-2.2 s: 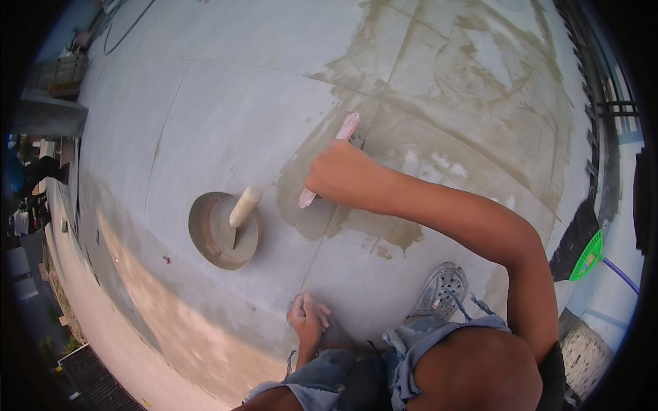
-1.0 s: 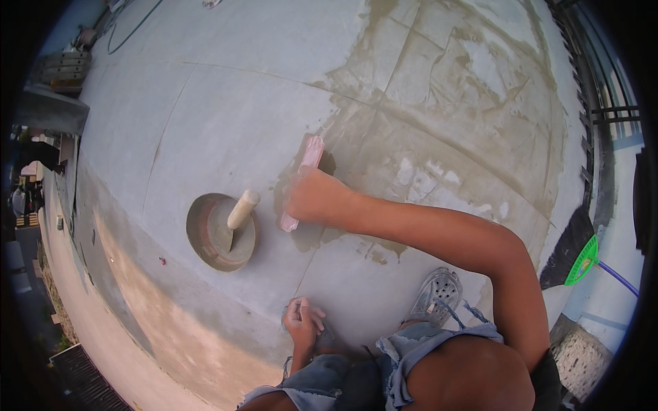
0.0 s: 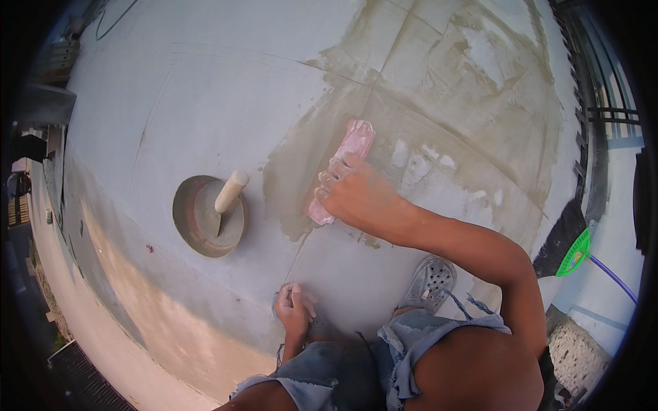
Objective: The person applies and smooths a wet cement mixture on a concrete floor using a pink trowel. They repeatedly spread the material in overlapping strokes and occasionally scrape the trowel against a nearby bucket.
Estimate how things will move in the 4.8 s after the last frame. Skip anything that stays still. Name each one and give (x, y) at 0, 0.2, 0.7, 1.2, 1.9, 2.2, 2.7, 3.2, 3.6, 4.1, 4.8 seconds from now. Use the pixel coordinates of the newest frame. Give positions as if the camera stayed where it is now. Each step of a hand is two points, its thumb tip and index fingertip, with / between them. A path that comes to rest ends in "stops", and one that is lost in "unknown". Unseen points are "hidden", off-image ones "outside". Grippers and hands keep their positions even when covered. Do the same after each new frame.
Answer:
pink plastic trowel: (338, 171) (379, 165) (342, 254) (377, 149) (394, 168) (397, 153) (401, 162) (392, 159) (366, 191) (344, 252) (412, 229)
left hand: (296, 285)/(302, 286) (296, 285)/(304, 285) (294, 285)/(302, 285) (294, 285)/(304, 284) (295, 284)/(304, 284) (294, 284)/(304, 284) (295, 284)/(305, 285) (300, 284)/(309, 283) (302, 285)/(313, 282) (274, 301)/(286, 287) (279, 291)/(292, 285)
right hand: (341, 200)/(335, 191) (395, 191)/(362, 167) (326, 279)/(317, 262) (392, 172)/(383, 144) (397, 147)/(396, 137) (396, 134)/(397, 124) (407, 129)/(408, 101) (402, 121)/(407, 102) (381, 156)/(399, 135) (360, 217)/(372, 190) (427, 227)/(464, 199)

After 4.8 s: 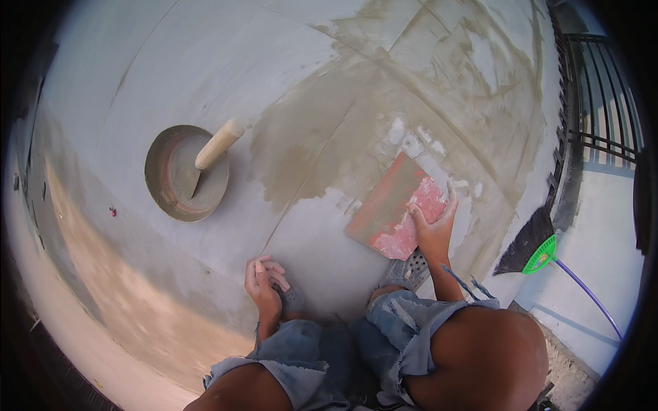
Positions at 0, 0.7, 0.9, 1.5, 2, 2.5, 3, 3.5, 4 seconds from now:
pink plastic trowel: (397, 207) (374, 167) (382, 171) (384, 177) (365, 152) (380, 134) (346, 53) (317, 129) (321, 135)
right hand: (413, 205)/(450, 183) (396, 166)/(425, 143) (400, 168)/(428, 145) (403, 176)/(432, 153) (382, 147)/(417, 122) (395, 124)/(408, 109) (368, 52)/(364, 45) (336, 132)/(313, 132) (333, 148)/(318, 147)

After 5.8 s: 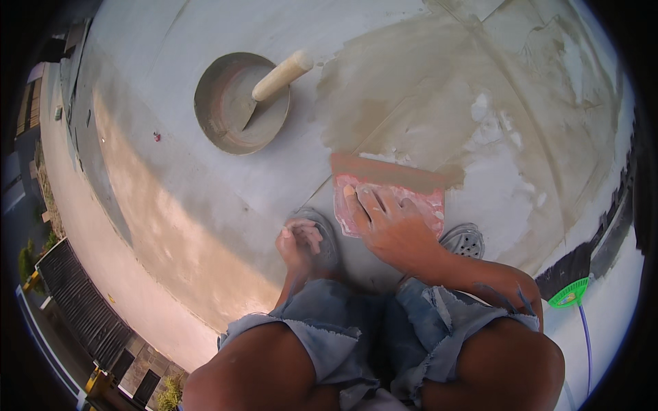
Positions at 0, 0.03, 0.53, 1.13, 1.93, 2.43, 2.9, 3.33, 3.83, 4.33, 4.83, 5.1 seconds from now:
pink plastic trowel: (388, 196) (380, 199) (382, 165) (426, 74) (456, 100) (464, 96) (407, 145) (423, 71) (413, 108) (477, 37) (450, 7) (441, 0)
left hand: (279, 231)/(310, 223) (276, 232)/(307, 224) (266, 228)/(295, 219) (267, 229)/(296, 221) (273, 226)/(301, 220) (276, 223)/(302, 220) (291, 218)/(315, 217) (270, 226)/(296, 221) stops
right hand: (373, 222)/(357, 190) (366, 224)/(350, 193) (357, 183)/(354, 147) (432, 106)/(429, 66) (461, 128)/(453, 87) (469, 124)/(461, 84) (396, 169)/(380, 131) (404, 90)/(396, 50) (394, 120)/(390, 79) (487, 63)/(482, 37) (470, 21)/(466, 15) (461, 24)/(454, 14)

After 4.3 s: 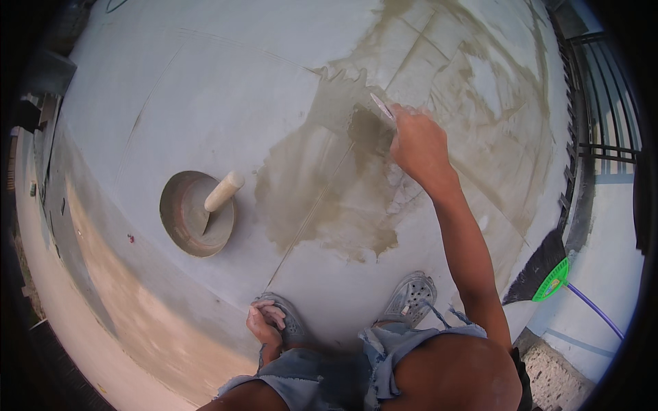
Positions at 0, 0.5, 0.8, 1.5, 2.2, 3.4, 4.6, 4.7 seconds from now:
pink plastic trowel: (389, 113) (365, 89) (356, 85) (341, 152) (344, 155) (335, 200) (386, 208) (388, 223)
right hand: (401, 134)/(394, 111) (383, 97)/(380, 91) (376, 103)/(370, 95) (359, 163)/(343, 148) (347, 170)/(339, 160) (338, 220)/(323, 213) (393, 235)/(373, 223) (397, 250)/(377, 240)

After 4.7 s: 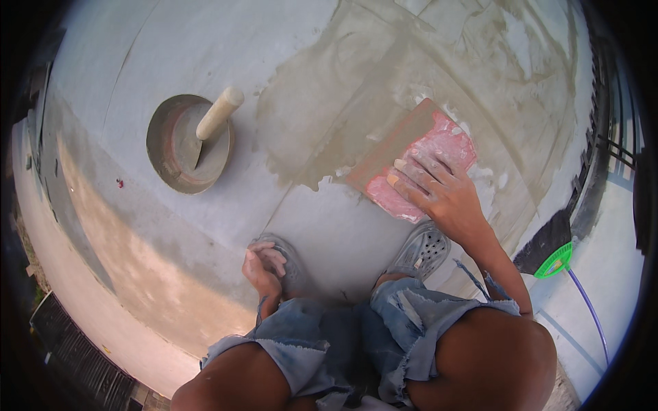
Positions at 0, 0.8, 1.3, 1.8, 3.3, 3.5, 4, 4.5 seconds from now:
pink plastic trowel: (413, 161) (382, 173) (385, 181) (374, 174) (366, 165) stops
right hand: (420, 195)/(400, 179) (384, 210)/(365, 198) (387, 218)/(370, 203) (379, 213)/(363, 197) (368, 203)/(352, 189) (367, 204)/(350, 190) stops

